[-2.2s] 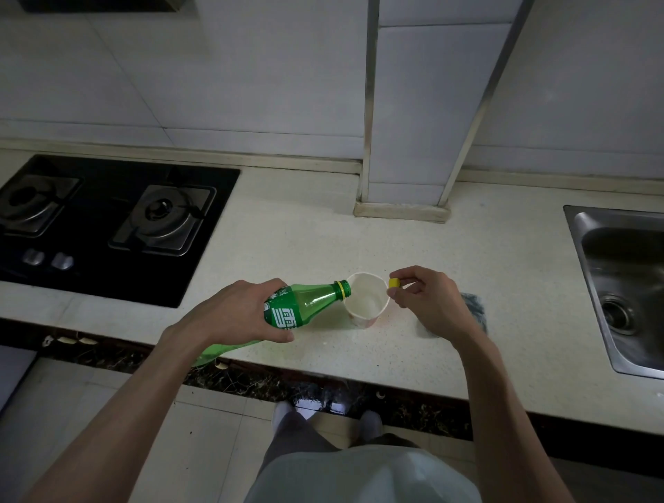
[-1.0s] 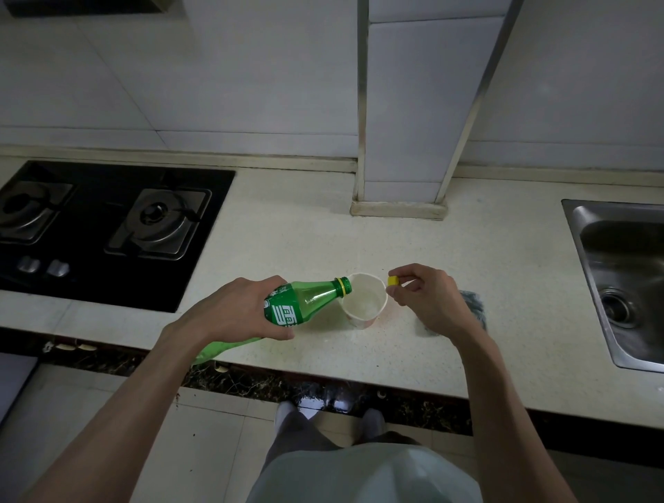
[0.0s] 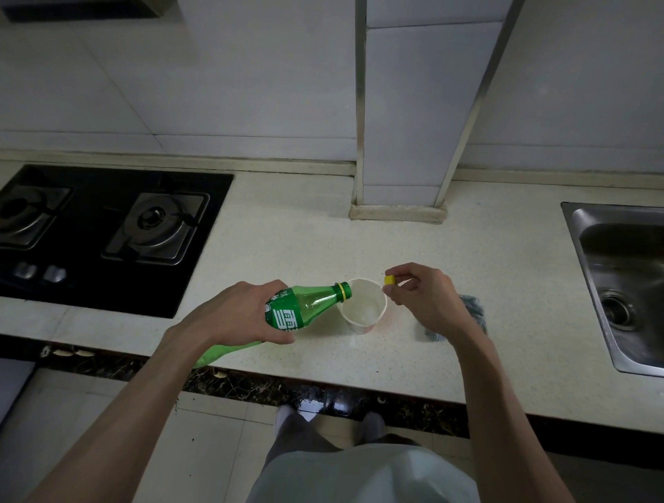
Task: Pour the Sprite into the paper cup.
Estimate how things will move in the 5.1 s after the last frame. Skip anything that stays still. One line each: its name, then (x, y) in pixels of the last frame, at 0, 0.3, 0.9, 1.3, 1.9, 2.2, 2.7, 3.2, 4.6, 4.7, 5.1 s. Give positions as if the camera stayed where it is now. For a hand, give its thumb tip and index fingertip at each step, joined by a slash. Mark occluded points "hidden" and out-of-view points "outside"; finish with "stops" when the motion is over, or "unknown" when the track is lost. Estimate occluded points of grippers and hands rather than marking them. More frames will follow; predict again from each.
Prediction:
green Sprite bottle: (272, 316) (273, 314) (272, 313) (272, 311) (272, 307) (274, 302) (290, 298) (254, 302) (171, 270) (166, 265) (128, 271)
yellow bottle cap: (389, 280) (390, 278) (390, 277) (391, 276) (390, 277) (389, 276) (371, 256) (334, 230) (258, 210) (233, 198) (185, 201)
left hand: (296, 340)/(293, 302) (295, 337)/(292, 300) (296, 335)/(292, 299) (295, 334)/(292, 298) (293, 330)/(291, 294) (294, 325)/(293, 289) (314, 320)/(307, 276) (280, 315)/(290, 284) (191, 283)/(210, 256) (185, 279)/(206, 251) (147, 286)/(169, 248)
right hand: (386, 286)/(386, 274) (386, 284)/(386, 272) (386, 282)/(387, 270) (387, 281)/(387, 269) (385, 282)/(386, 271) (385, 282)/(386, 271) (368, 264)/(367, 248) (338, 246)/(320, 218) (241, 173)/(279, 228) (216, 170)/(255, 217) (167, 177)/(205, 209)

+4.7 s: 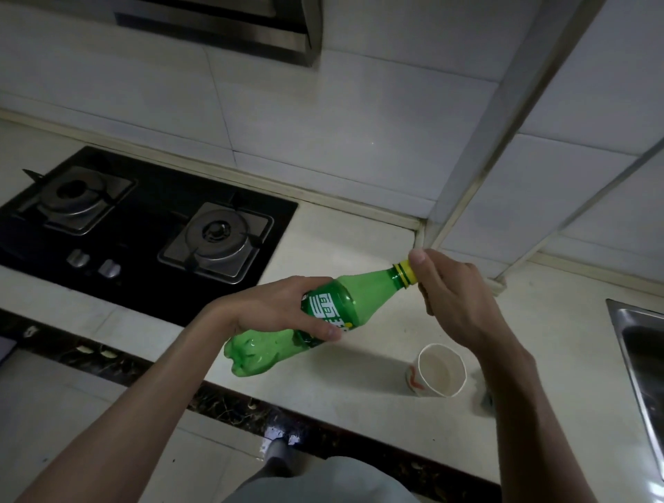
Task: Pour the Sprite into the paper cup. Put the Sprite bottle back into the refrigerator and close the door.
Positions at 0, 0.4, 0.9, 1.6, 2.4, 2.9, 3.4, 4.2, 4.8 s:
green Sprite bottle: (314, 316) (281, 316) (280, 290) (319, 292) (384, 293) (344, 317) (93, 456) outside outside
yellow bottle cap: (410, 272) (364, 265) (370, 246) (409, 242) (446, 238) (357, 224) (55, 328) outside outside
left hand: (341, 338)/(350, 308) (303, 337)/(320, 300) (300, 319)/(313, 269) (334, 325)/(354, 284) (415, 315)/(395, 268) (378, 319)/(337, 285) (144, 448)/(85, 401) outside outside
right hand: (414, 248)/(416, 290) (363, 244)/(372, 273) (349, 220)/(370, 266) (397, 233)/(418, 283) (471, 225)/(450, 268) (393, 280)/(378, 263) (128, 404)/(89, 388) outside outside

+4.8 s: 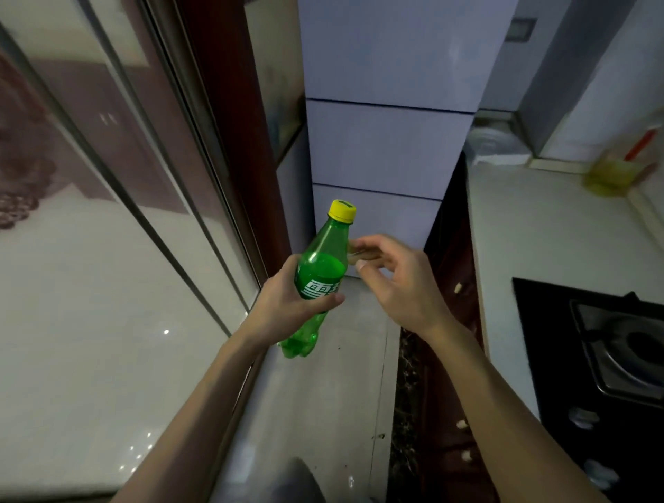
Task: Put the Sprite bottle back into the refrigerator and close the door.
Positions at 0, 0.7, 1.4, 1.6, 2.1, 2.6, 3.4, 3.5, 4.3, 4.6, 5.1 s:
green Sprite bottle: (316, 284) (292, 158) (289, 110) (290, 99) (292, 99) (279, 104) (317, 135) (326, 135) (399, 132) (405, 122) (384, 67)
yellow bottle cap: (342, 212) (304, 108) (282, 65) (276, 56) (276, 56) (267, 58) (331, 87) (341, 86) (431, 94) (433, 81) (400, 24)
upper refrigerator door: (403, 52) (403, 52) (403, 52) (403, 52) (356, 19) (360, 43) (428, 20) (443, 19) (542, 20) stops
left hand: (345, 296)/(319, 267) (306, 161)/(293, 150) (303, 105)/(283, 99) (303, 93)/(282, 86) (305, 90)/(283, 90) (293, 98)/(274, 92) (330, 138)/(323, 123) (339, 137)/(333, 122) (409, 140)/(410, 120) (417, 131)/(413, 94) (399, 69)/(387, 43)
right hand: (361, 260)/(351, 244) (314, 133)/(310, 125) (295, 70)/(297, 79) (299, 64)/(303, 66) (297, 65)/(301, 67) (297, 100)/(297, 95) (329, 138)/(343, 152) (336, 135)/(350, 149) (410, 142)/(433, 120) (419, 110)/(434, 96) (395, 54)/(401, 33)

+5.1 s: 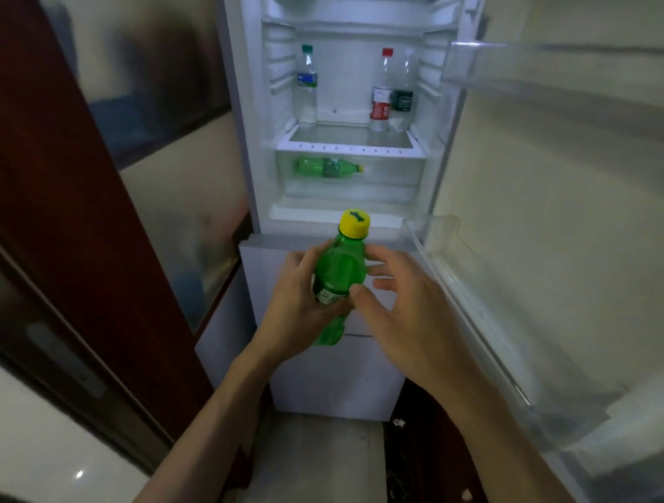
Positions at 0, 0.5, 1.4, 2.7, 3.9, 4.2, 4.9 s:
green Sprite bottle: (336, 283) (298, 134) outside outside outside outside (299, 1)
yellow bottle cap: (354, 223) (310, 103) outside hidden outside outside (299, 0)
left hand: (361, 296)/(337, 240) (306, 158)/(301, 105) outside (298, 20)/(296, 2) (305, 7)/outside (308, 19)/(307, 5) (325, 172)/(321, 170)
right hand: (352, 287)/(358, 248) (307, 133)/(306, 110) outside (299, 4)/(292, 2) (334, 14)/(332, 6) (359, 19)/(355, 22) (371, 170)/(372, 170)

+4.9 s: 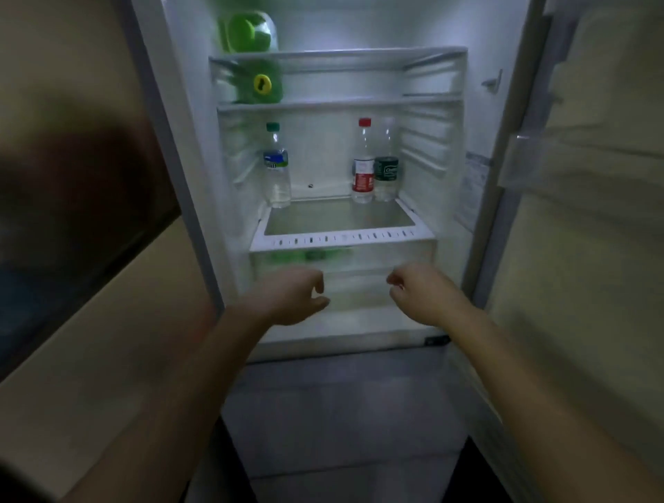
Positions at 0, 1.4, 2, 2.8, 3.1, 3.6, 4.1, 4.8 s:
upper refrigerator door: (586, 239) (586, 239) outside (552, 338) (394, 239) (336, 216) (347, 205) (329, 245)

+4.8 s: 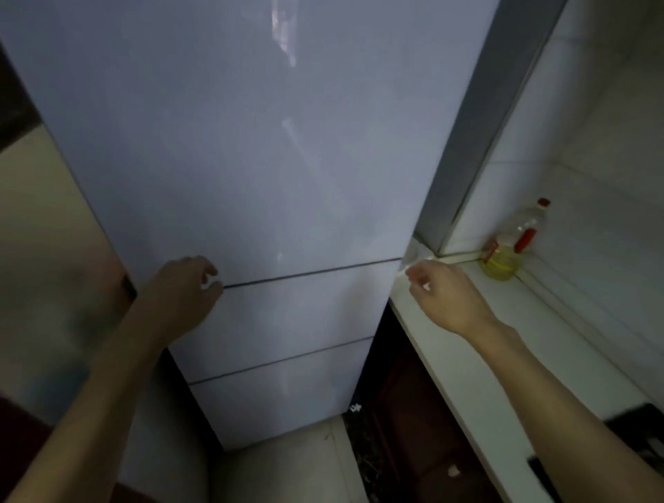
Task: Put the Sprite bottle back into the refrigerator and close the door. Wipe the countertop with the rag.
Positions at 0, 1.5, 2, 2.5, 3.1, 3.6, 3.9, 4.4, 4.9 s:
left hand: (219, 282)/(213, 274) outside unknown

